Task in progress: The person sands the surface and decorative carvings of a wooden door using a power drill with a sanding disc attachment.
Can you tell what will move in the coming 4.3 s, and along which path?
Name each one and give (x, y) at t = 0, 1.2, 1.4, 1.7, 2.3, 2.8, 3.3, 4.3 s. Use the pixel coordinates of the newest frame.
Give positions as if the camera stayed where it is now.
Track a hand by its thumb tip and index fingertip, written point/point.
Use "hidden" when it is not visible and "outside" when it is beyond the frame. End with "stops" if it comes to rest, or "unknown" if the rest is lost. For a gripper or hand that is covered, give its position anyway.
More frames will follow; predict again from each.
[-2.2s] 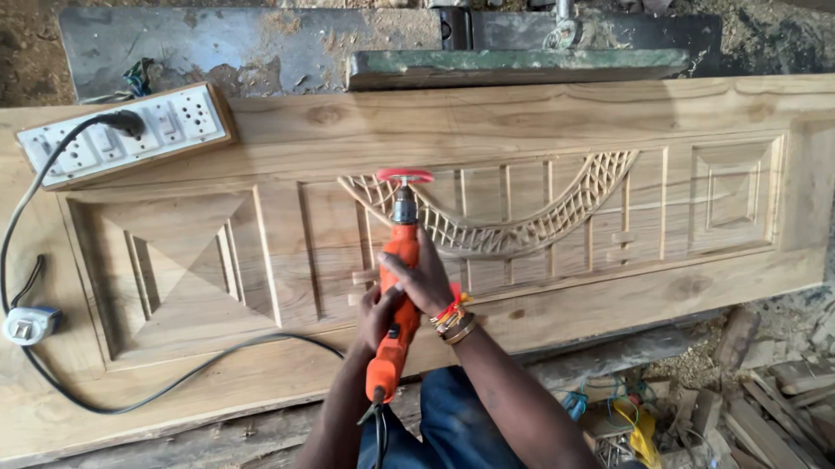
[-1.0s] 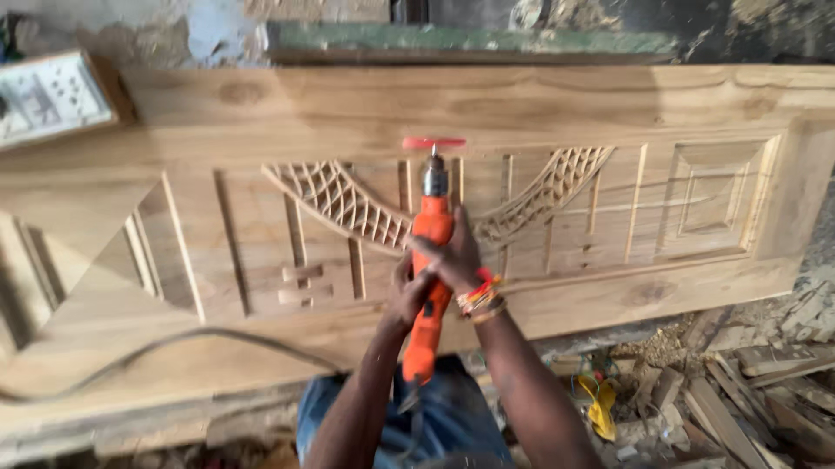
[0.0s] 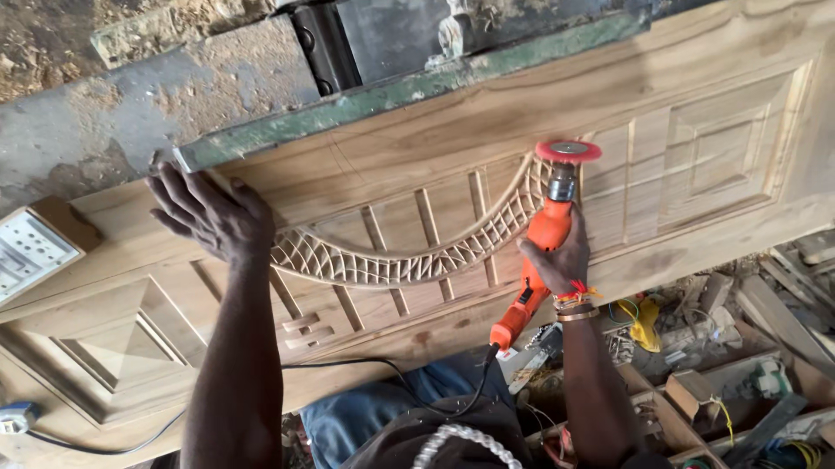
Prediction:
orange power drill with red sanding disc: (547, 241) (461, 276) (435, 281) (393, 286) (523, 253) (503, 258) (446, 275) (449, 275)
left hand: (232, 177)/(180, 164) (229, 177)/(186, 150) (228, 177)/(186, 147) (229, 176)/(186, 144) (233, 175)/(183, 146) (239, 171)/(192, 146) (229, 167)/(185, 142) (232, 175)/(183, 135)
right hand: (522, 241)/(563, 201) (441, 279)/(483, 237) (417, 287)/(456, 243) (379, 296)/(414, 246) (502, 259)/(551, 220) (483, 271)/(524, 232) (428, 279)/(471, 241) (416, 288)/(482, 261)

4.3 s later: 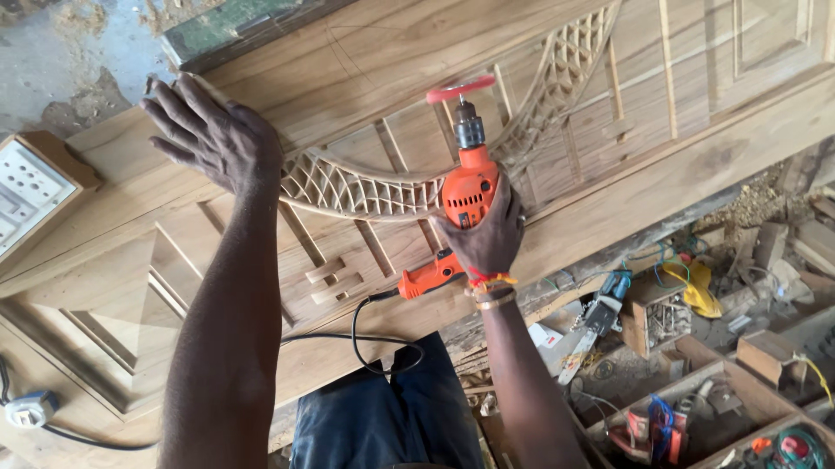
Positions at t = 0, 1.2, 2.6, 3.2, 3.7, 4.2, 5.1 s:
orange power drill with red sanding disc: (468, 195) (337, 236) (457, 204) (612, 151) (596, 192) (528, 206) (593, 200)
left hand: (226, 110)/(170, 71) (159, 56)/(168, 63) (158, 77)/(164, 86) (155, 101)/(156, 102) (168, 91)/(164, 84) unknown
right hand: (436, 217)/(503, 172) (327, 262)/(367, 211) (433, 233)/(491, 187) (570, 175)/(634, 130) (568, 221)/(626, 168) (514, 237)/(563, 196) (576, 234)/(638, 182)

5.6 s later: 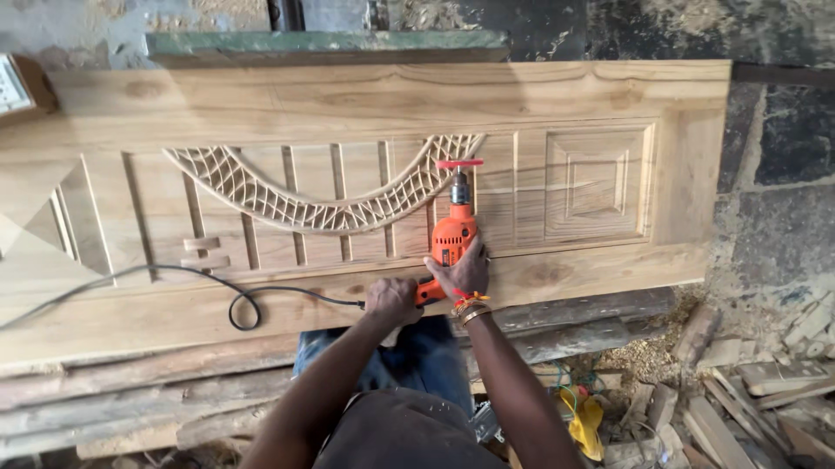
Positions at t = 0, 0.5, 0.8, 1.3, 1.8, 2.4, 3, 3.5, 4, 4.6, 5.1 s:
orange power drill with red sanding disc: (453, 238) (439, 239) (442, 231) (458, 230) (431, 221) (456, 237) (461, 243) (451, 251) (462, 244) (458, 242) (469, 244)
left hand: (420, 311)/(411, 293) (416, 314)/(404, 297) (425, 309)/(414, 295) (440, 310)/(429, 298) (430, 306)/(419, 296) (427, 312)/(418, 302) (435, 321)/(426, 309) (435, 330)/(421, 321) (474, 333)/(458, 320) (471, 332)/(453, 318) (479, 333)/(462, 320)
right hand: (425, 260)/(477, 229) (418, 267)/(466, 227) (425, 263)/(467, 217) (438, 258)/(481, 213) (416, 249)/(445, 199) (432, 256)/(469, 217) (438, 255)/(448, 235) (431, 259)/(443, 245) (447, 258)/(453, 241) (443, 260)/(461, 226) (452, 260)/(463, 234)

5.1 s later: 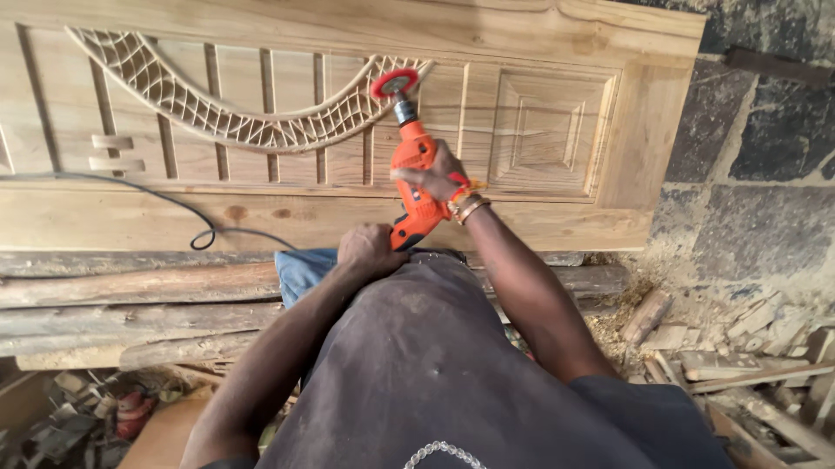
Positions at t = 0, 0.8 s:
orange power drill with red sanding disc: (415, 164) (414, 133)
left hand: (407, 257)/(392, 244) (446, 237)/(437, 224)
right hand: (395, 175)/(410, 155) (400, 147)/(404, 120)

